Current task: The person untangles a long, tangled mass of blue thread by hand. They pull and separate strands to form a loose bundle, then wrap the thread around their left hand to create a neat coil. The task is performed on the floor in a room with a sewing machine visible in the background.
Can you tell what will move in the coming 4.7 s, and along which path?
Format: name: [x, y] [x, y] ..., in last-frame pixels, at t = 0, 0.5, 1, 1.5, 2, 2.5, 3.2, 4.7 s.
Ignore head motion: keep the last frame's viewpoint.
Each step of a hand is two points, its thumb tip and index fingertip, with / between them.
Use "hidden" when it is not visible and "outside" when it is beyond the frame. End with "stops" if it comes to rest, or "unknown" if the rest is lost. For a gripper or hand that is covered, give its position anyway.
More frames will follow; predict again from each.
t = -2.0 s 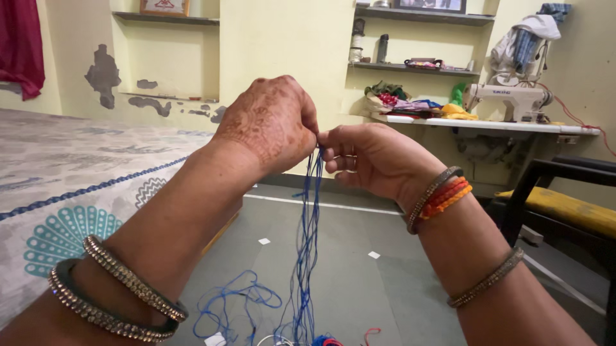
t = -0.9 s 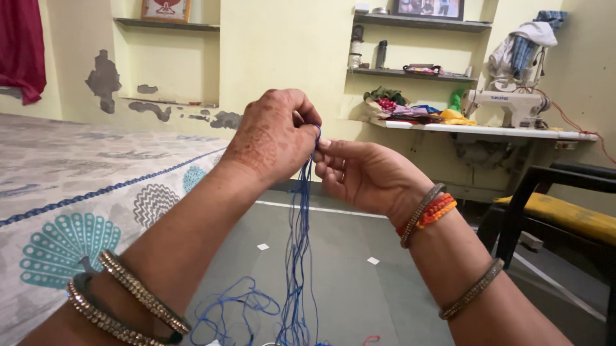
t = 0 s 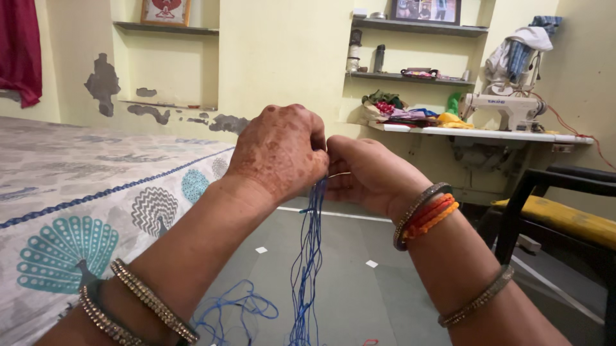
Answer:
long blue thread: [310, 240] [317, 233] [328, 228] [314, 237] [300, 227] [313, 225] [342, 221] [314, 184]
left hand: [314, 155]/[318, 154] [327, 132]/[331, 140] [328, 103]/[332, 111] [325, 156]/[315, 167] [302, 84]/[313, 93] [287, 88]/[302, 77] [333, 126]/[333, 151] [215, 90]/[239, 130]
right hand: [330, 143]/[319, 160] [341, 140]/[330, 153] [335, 149]/[332, 159] [344, 153]/[341, 161] [331, 165]/[330, 170] [331, 154]/[327, 165] [346, 139]/[337, 130] [413, 117]/[433, 150]

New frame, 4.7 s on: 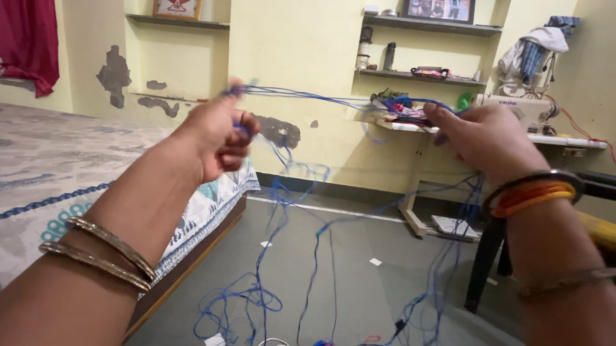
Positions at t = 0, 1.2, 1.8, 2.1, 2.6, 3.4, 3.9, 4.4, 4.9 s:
long blue thread: [322, 175] [344, 211] [370, 162] [432, 164] [346, 167] [317, 164] [318, 186] [304, 150] [325, 197]
left hand: [229, 80]/[251, 120] [333, 117]/[311, 140] [301, 219]/[304, 217] [217, 95]/[213, 105] [334, 159]/[326, 161] [220, 140]/[201, 149] [238, 161]/[224, 139] [219, 136]/[206, 145] [324, 210]/[321, 216]
right hand: [424, 111]/[442, 145] [349, 140]/[337, 153] [485, 90]/[469, 94] [468, 160]/[489, 161] [339, 183]/[318, 176] [503, 124]/[507, 134] [518, 151]/[526, 150] [453, 157]/[454, 167] [335, 181]/[336, 188]

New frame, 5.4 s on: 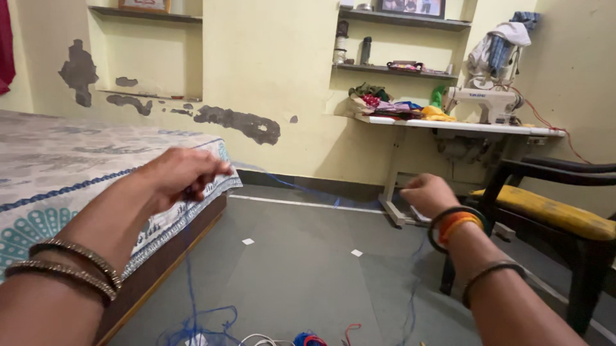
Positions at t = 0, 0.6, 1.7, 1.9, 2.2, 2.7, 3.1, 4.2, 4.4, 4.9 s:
long blue thread: [294, 186] [293, 214] [247, 248] [246, 245] [235, 253] [204, 228] [194, 230] [261, 251] [247, 241] [253, 206]
left hand: [226, 163]/[226, 177] [282, 218]/[269, 231] [296, 153]/[289, 156] [308, 149]/[302, 153] [280, 172]/[272, 175] [235, 148]/[236, 160] [243, 151]/[237, 152] [299, 156]/[299, 164] [279, 161]/[281, 171] [141, 120]/[128, 111]
right hand: [401, 190]/[408, 187] [309, 204]/[307, 215] [323, 164]/[311, 173] [307, 170]/[290, 175] [344, 122]/[343, 137] [462, 104]/[451, 104] [424, 117]/[413, 131] [305, 176]/[296, 184] [339, 159]/[329, 169] [397, 107]/[397, 117]

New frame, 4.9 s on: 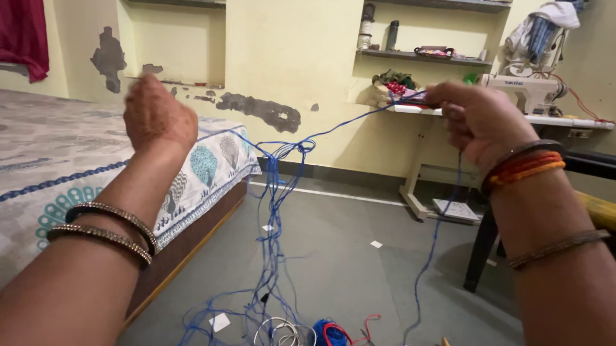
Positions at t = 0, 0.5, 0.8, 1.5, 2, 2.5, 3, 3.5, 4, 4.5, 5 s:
long blue thread: [277, 187] [345, 266] [331, 250] [259, 215] [297, 199] [320, 217] [289, 213] [293, 194] [236, 139] [350, 140] [325, 196]
left hand: [171, 99]/[158, 90] [342, 158]/[342, 162] [340, 154]/[339, 152] [302, 162]/[285, 168] [318, 99]/[318, 105] [341, 149]/[334, 137] [307, 136]/[318, 132] [288, 150]/[299, 155] [191, 13]/[196, 24] [187, 119]/[167, 101] [336, 158]/[341, 171]
right hand: [431, 88]/[430, 99] [349, 123]/[346, 139] [400, 106]/[388, 120] [431, 95]/[421, 113] [397, 144]/[397, 125] [346, 150]/[337, 154] [361, 109]/[359, 129] [438, 54]/[446, 78] [387, 124]/[382, 137] [391, 126]/[380, 136] [374, 134]/[368, 157]

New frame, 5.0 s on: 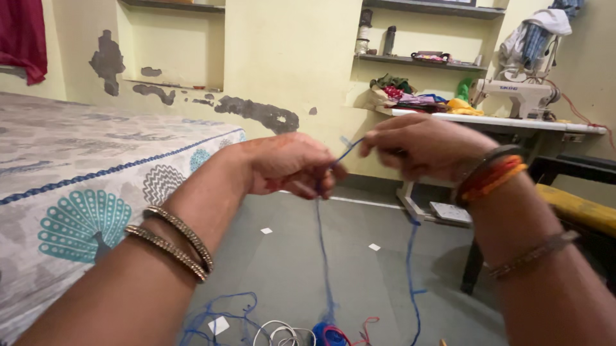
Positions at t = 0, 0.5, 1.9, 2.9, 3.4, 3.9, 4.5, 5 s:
long blue thread: [322, 197] [415, 148] [285, 167] [302, 114] [290, 152] [303, 95] [289, 147] [305, 88]
left hand: [334, 160]/[339, 172] [260, 130]/[258, 138] [228, 70]/[245, 71] [272, 26]/[305, 31] [307, 124]/[318, 142] [297, 21]/[335, 24] [306, 127]/[318, 146] [297, 25]/[340, 34]
right hand: [371, 136]/[365, 159] [429, 123]/[421, 137] [306, 188]/[299, 201] [312, 138]/[292, 152] [330, 139]/[327, 154] [333, 132]/[321, 147] [355, 117]/[344, 130] [328, 128]/[307, 138]

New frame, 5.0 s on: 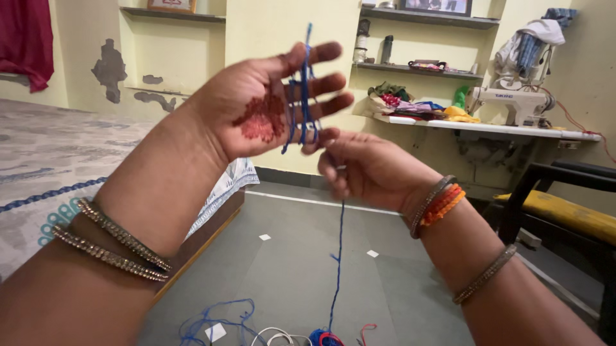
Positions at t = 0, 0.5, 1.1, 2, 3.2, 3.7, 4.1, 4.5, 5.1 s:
long blue thread: [303, 101] [276, 96] [303, 141] [285, 179] [281, 188] [279, 142] [263, 131] [298, 153] [220, 54]
left hand: [296, 43]/[336, 51] [292, 91]/[298, 103] [331, 87]/[364, 116] [309, 150]/[317, 170] [307, 151]/[316, 177] [272, 113]/[277, 106] [273, 134]/[284, 142] [311, 110]/[327, 139] [234, 50]/[247, 47]
right hand: [326, 138]/[306, 147] [321, 192]/[311, 204] [366, 128]/[357, 129] [330, 145]/[326, 160] [321, 159]/[321, 169] [298, 184]/[288, 197] [296, 176]/[294, 187] [336, 138]/[323, 143] [281, 178]/[276, 199]

